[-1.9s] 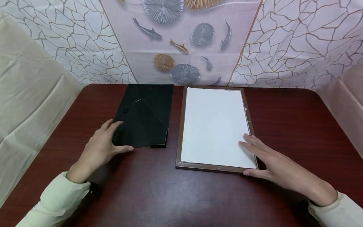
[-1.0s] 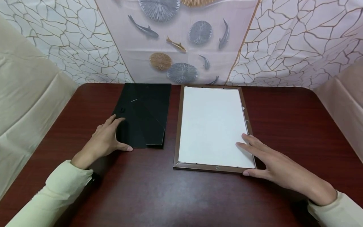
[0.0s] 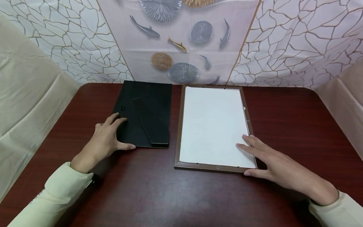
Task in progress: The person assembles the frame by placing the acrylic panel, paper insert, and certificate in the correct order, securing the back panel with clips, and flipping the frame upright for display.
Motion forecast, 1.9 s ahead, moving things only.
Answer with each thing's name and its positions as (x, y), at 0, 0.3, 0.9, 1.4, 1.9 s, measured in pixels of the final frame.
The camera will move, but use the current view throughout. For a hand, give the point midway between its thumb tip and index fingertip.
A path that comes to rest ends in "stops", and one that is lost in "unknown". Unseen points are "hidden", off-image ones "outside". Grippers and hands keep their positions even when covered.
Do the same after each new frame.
black back panel with stand: (143, 113) (144, 113) (144, 112) (144, 115) (181, 123)
left hand: (135, 132) (135, 132) (136, 132) (134, 134) (160, 143)

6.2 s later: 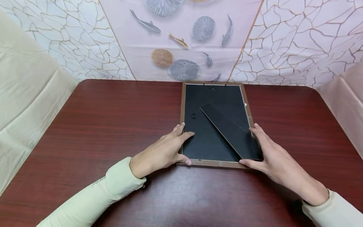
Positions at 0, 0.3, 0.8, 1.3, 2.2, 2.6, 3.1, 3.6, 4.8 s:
right hand: (247, 145) (247, 146) (246, 145) (249, 144) (250, 141) (250, 138) (249, 140) (246, 141) (246, 108)

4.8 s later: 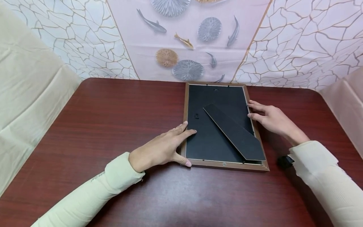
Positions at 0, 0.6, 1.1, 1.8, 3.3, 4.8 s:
right hand: (250, 109) (248, 111) (242, 95) (234, 90) (215, 86) (214, 89)

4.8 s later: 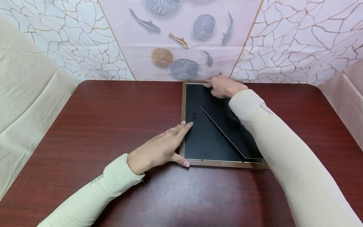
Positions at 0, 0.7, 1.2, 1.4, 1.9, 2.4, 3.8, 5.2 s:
left hand: (194, 143) (190, 137) (190, 136) (191, 136) (190, 136) (189, 137) (192, 138) (205, 154)
right hand: (211, 87) (201, 116) (195, 138) (195, 137) (198, 138) (199, 139) (198, 139) (222, 90)

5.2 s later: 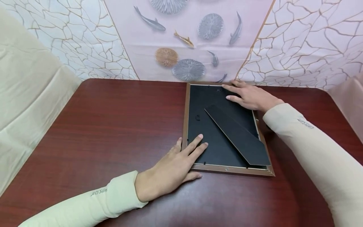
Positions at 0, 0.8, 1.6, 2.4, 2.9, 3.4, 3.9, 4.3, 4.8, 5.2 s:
black back panel with stand: (223, 123) (218, 124) (207, 123) (206, 98) (206, 95) (211, 95) (210, 96) (210, 96) (211, 104) (193, 129)
brown wooden picture frame: (223, 124) (218, 126) (207, 125) (205, 92) (205, 88) (211, 88) (208, 89) (208, 88) (214, 98) (217, 112)
left hand: (208, 159) (189, 151) (173, 132) (162, 101) (155, 92) (155, 84) (164, 97) (168, 97) (179, 87) (199, 83)
right hand: (227, 92) (232, 96) (246, 105) (206, 120) (201, 126) (206, 136) (293, 78) (277, 92) (284, 133) (253, 179)

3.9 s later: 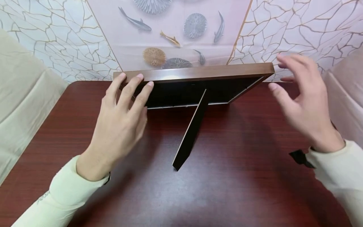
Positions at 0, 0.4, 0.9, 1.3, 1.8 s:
black back panel with stand: (194, 92) (195, 93) (197, 100) (177, 123) (166, 113)
brown wooden picture frame: (193, 85) (194, 85) (199, 94) (200, 107) (199, 113)
left hand: (151, 95) (155, 95) (165, 85) (185, 80) (203, 78)
right hand: (271, 73) (259, 87) (265, 125) (236, 167) (197, 169)

